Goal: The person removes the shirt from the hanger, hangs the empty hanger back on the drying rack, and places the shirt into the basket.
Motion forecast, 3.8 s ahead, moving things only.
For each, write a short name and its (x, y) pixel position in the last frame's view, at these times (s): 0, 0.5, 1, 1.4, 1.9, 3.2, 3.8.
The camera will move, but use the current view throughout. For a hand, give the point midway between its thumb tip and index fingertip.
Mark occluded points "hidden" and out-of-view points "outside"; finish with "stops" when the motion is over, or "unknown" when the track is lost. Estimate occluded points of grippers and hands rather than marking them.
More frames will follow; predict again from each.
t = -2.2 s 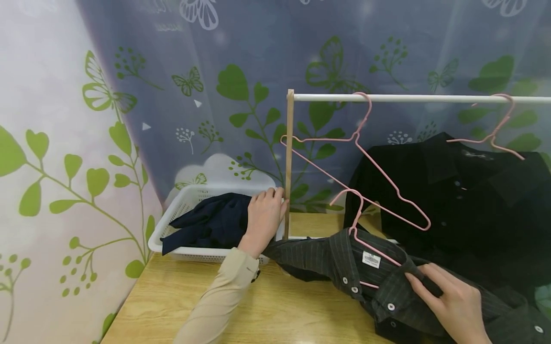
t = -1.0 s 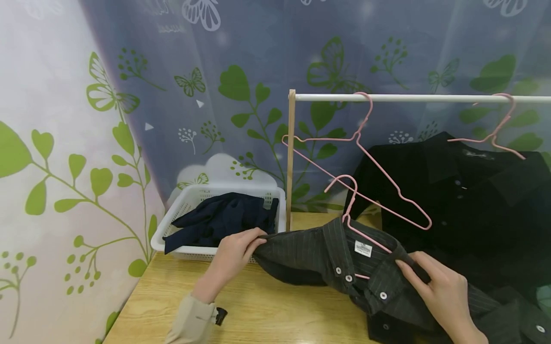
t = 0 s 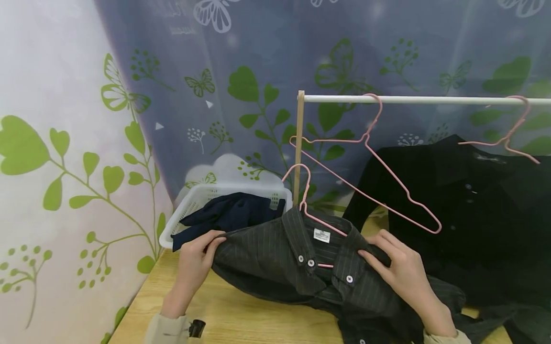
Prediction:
dark gray striped shirt: (336, 275) (337, 269) (338, 269) (342, 269) (346, 267) (337, 277) (333, 280)
pink wire hanger: (304, 216) (307, 209) (309, 210) (315, 207) (318, 205) (303, 219) (278, 223)
left hand: (229, 233) (233, 232) (243, 233) (257, 230) (263, 223) (274, 227) (271, 226)
right hand: (357, 243) (365, 233) (367, 232) (373, 228) (376, 228) (363, 236) (346, 238)

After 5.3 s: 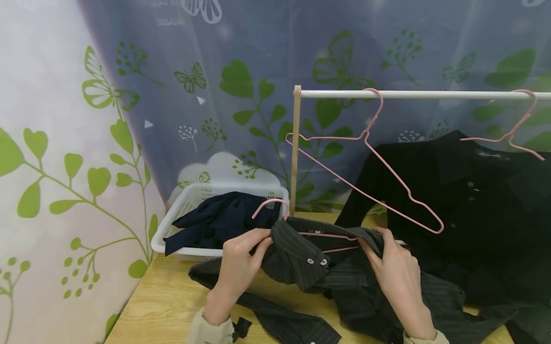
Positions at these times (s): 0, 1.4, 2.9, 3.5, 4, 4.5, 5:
dark gray striped shirt: (336, 283) (332, 278) (330, 271) (326, 279) (325, 284) stops
pink wire hanger: (288, 231) (266, 225) (261, 218) (268, 217) (283, 222) (292, 221) (337, 214)
left hand: (275, 234) (258, 227) (260, 224) (264, 225) (274, 227) (276, 230) (268, 234)
right hand: (364, 231) (370, 227) (369, 231) (363, 229) (342, 242) (353, 240) (398, 233)

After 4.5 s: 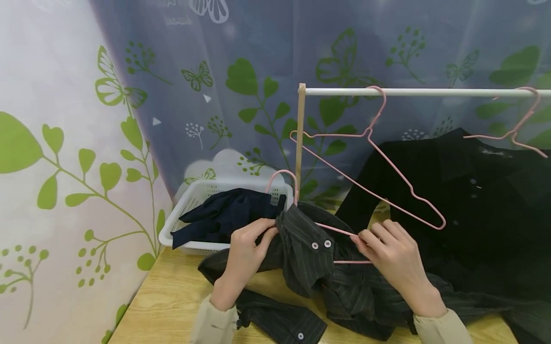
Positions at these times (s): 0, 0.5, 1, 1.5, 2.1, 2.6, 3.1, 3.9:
pink wire hanger: (296, 217) (340, 210) (407, 203) (421, 192) (383, 136) (348, 140) (346, 142) (340, 141)
left hand: (280, 225) (273, 228) (241, 219) (242, 222) (254, 225) (258, 228) (260, 229) (268, 235)
right hand: (356, 235) (399, 229) (465, 235) (483, 227) (436, 175) (392, 169) (389, 177) (438, 233)

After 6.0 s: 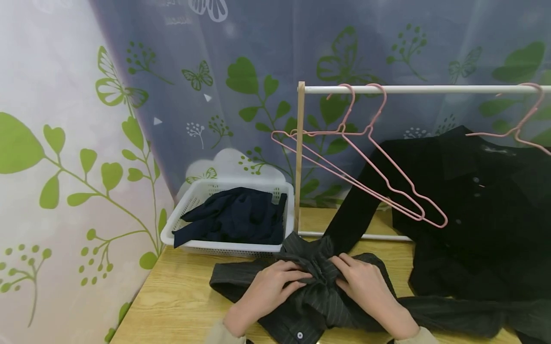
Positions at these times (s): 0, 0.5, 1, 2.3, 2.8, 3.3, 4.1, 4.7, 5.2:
left hand: (306, 275) (283, 267) (254, 269) (252, 286) (250, 285) (260, 266) (322, 283) (315, 287) (315, 285)
right hand: (331, 265) (356, 271) unknown

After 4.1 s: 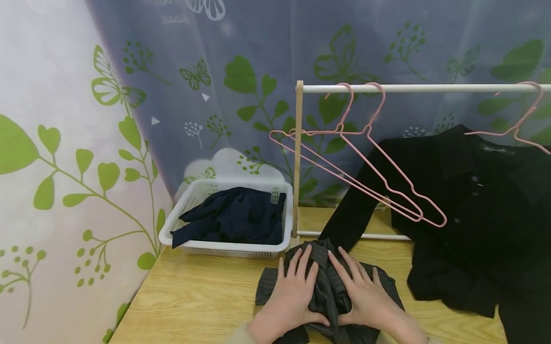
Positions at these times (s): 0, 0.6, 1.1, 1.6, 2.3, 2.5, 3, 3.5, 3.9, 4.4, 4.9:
dark gray striped shirt: (325, 291) (325, 291) (323, 292) (323, 290) (275, 229) (253, 203) (240, 208) (239, 213) (237, 211) (236, 211) (232, 212)
left hand: (322, 283) (314, 287) (314, 285) (315, 281) (272, 221) (252, 197) (236, 201) (234, 211) (238, 222) (237, 221) (259, 231)
right hand: (326, 278) (326, 286) (325, 287) (325, 284) (282, 225) (263, 205) (250, 206) (254, 230) (254, 230) (256, 230) (288, 233)

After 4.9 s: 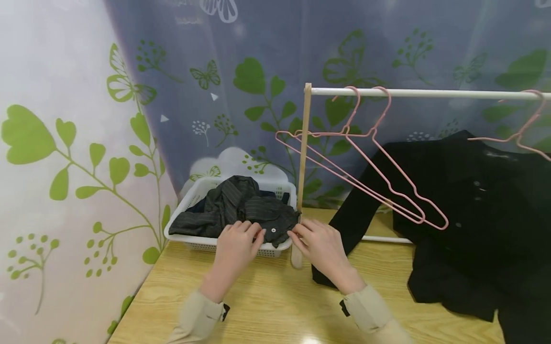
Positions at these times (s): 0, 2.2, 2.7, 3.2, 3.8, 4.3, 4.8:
black button shirt: (483, 214) hidden hidden (475, 248) (461, 271) (454, 274) (431, 266)
pink wire hanger: (517, 142) hidden hidden (486, 188) (462, 237) (456, 247) (409, 251)
left hand: (263, 229) (298, 194) stops

